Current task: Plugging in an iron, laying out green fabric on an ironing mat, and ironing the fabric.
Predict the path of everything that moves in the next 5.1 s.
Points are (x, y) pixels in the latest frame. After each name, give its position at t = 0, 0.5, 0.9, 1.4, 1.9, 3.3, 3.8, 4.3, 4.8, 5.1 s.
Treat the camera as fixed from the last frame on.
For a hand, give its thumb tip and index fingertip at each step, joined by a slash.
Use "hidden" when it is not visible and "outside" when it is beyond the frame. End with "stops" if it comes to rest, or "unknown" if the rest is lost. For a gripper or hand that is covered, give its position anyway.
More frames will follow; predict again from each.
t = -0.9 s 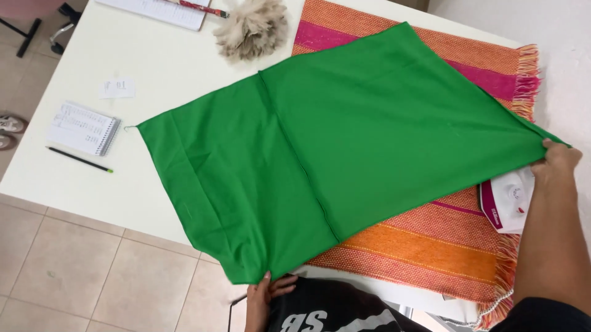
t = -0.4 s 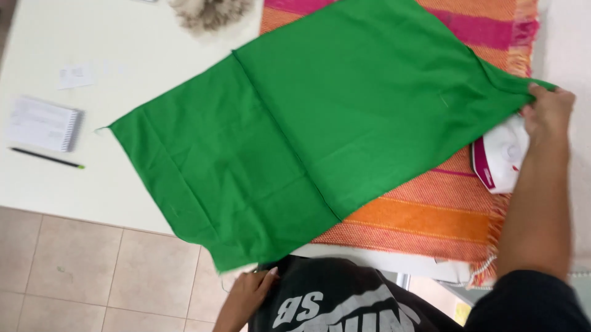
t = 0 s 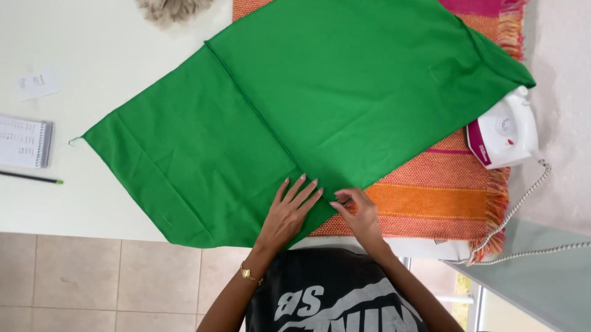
green fabric: (295, 111) (302, 114) (300, 112) (303, 112) (294, 116) (284, 115) (284, 115) (306, 111) (298, 98) (296, 95)
white and magenta iron: (503, 129) (503, 129) (503, 129) (506, 127) (499, 200) (328, 207) (306, 171) (296, 149) (268, 110) (252, 90)
left hand: (306, 203)/(322, 190) (314, 206)/(329, 202) (317, 209)/(331, 204) (314, 211)/(333, 202) (307, 209)/(327, 199) (285, 168)/(295, 148) (221, 90)/(224, 64) (221, 51)/(220, 49) (209, 38)/(216, 42) (212, 34)/(216, 42)
right hand: (331, 202)/(337, 193) (330, 205)/(333, 199) (334, 205)/(335, 197) (500, 121)/(531, 108) (500, 206)/(507, 207) (324, 213)/(339, 207) (299, 177)/(315, 171) (290, 152)/(304, 143) (262, 108)/(277, 103) (245, 87)/(259, 81)

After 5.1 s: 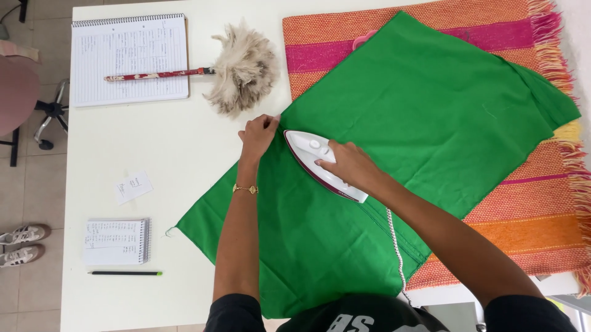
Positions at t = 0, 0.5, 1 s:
white and magenta iron: (323, 163) (325, 164) (363, 210)
right hand: (320, 164)/(328, 155) (322, 166)/(330, 157) (364, 213)/(376, 201)

